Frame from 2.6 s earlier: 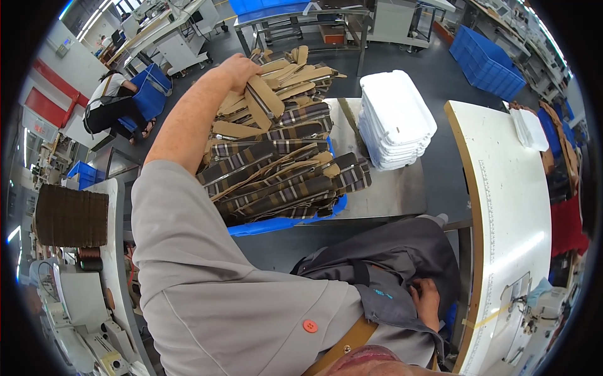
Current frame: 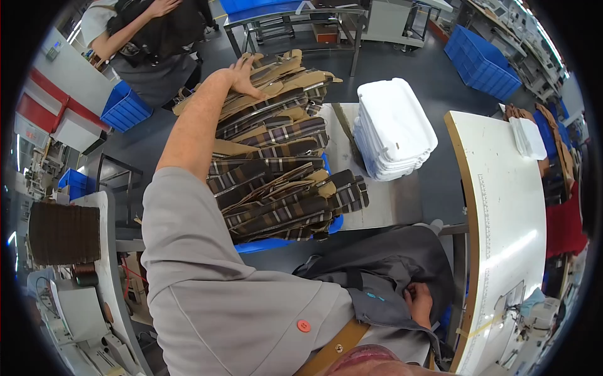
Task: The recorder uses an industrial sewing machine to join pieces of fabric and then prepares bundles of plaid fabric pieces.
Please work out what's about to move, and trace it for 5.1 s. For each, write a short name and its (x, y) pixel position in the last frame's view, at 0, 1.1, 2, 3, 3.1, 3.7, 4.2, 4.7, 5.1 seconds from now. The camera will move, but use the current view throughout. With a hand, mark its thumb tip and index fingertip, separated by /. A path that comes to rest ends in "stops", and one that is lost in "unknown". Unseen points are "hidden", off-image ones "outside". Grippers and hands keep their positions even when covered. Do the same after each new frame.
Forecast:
bundle of plaid and tan fabric pieces: (269, 89) (265, 97) (162, 43) (485, 326) (488, 322) (454, 371) (472, 358) (473, 361) (488, 366)
left hand: (263, 102)/(252, 57) (244, 118)/(243, 90) (173, 58)/(165, 45) (453, 337)/(467, 332) (454, 336)/(467, 331) (464, 370)/(458, 371) (509, 347)/(503, 343) (513, 338)/(515, 331) (482, 342)/(493, 330)

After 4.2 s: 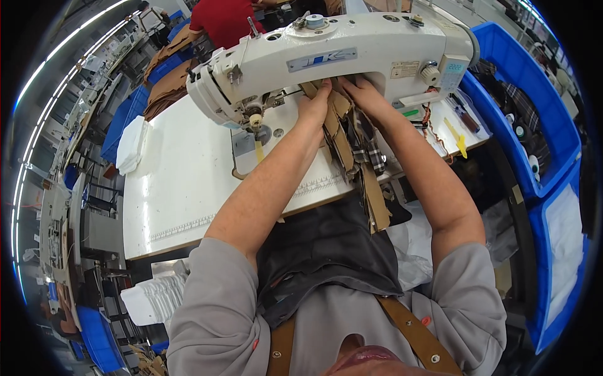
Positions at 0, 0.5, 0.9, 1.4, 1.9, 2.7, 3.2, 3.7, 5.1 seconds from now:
bundle of plaid and tan fabric pieces: (352, 136) (355, 133) (344, 122) stops
tan zipper panel: hidden hidden hidden hidden (244, 150) (181, 190) stops
plaid zipper panel: hidden hidden (302, 126) (302, 126) (294, 130) (258, 169) (298, 169) (305, 122) (318, 147)
left hand: (326, 79)/(329, 87) (314, 77)/(311, 75) (302, 161)/(292, 141) (338, 149)/(333, 145) (204, 166)/(202, 156) (169, 132)/(163, 125) (288, 224)/(279, 188) (256, 131)/(252, 131) (232, 333)/(231, 333)
right hand: (338, 79)/(338, 82) (329, 78)/(330, 70) (366, 176)/(380, 149) (376, 205)/(381, 205) (361, 250)/(367, 249) (339, 235)/(341, 220) (282, 182)/(281, 169) (310, 178)/(303, 158) unknown

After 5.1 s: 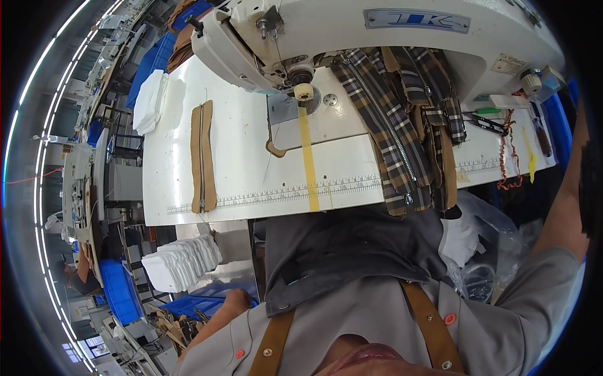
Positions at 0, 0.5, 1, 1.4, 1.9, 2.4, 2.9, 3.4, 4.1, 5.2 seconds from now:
black thread snips: (486, 123) (486, 123) (484, 117) (488, 116) (363, 250) (329, 220) (405, 147) (477, 135) (487, 131) (487, 131)
length of thin thread: (265, 174) (263, 194) (291, 144) (282, 209) (308, 249) (305, 247) (274, 243) (306, 261) (470, 278) hidden
left hand: (252, 299)/(250, 298) (244, 238)/(245, 235) (280, 165)/(293, 163) (283, 237)/(283, 231) (304, 259)/(306, 258) (302, 258)/(301, 254) (265, 239)/(266, 236) (270, 183)/(280, 205) (380, 243)/(390, 230) (270, 160)/(268, 155)

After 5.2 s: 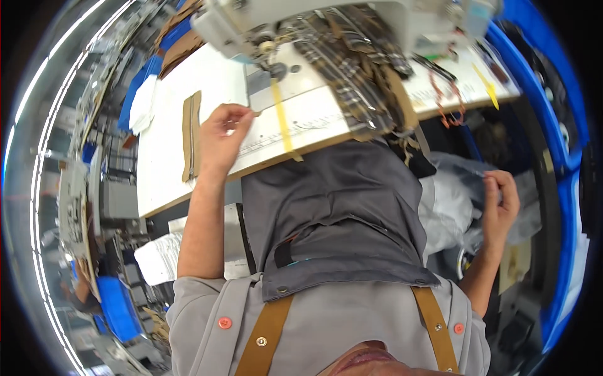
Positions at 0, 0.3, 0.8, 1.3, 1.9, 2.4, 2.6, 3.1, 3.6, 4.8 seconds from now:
small blue-handled tool: hidden hidden hidden hidden hidden hidden hidden (477, 49) (479, 49) (298, 73)
left hand: (250, 119)/(249, 115) (271, 132)/(269, 128) (292, 108)/(298, 87) (251, 102)/(249, 98) (252, 113)/(247, 111) (251, 112)/(248, 110) (263, 118)/(261, 115) (262, 114)/(261, 111) (266, 115)/(266, 111) (271, 86)/(272, 79)
right hand: (489, 182)/(487, 178) (310, 116)/(315, 97) (306, 108)/(308, 106) (443, 61)/(445, 58) (485, 62)/(487, 57) (482, 58)/(485, 58) (499, 58)/(498, 58) (485, 54)/(482, 51) (483, 55)/(481, 54) (297, 73)/(300, 74)

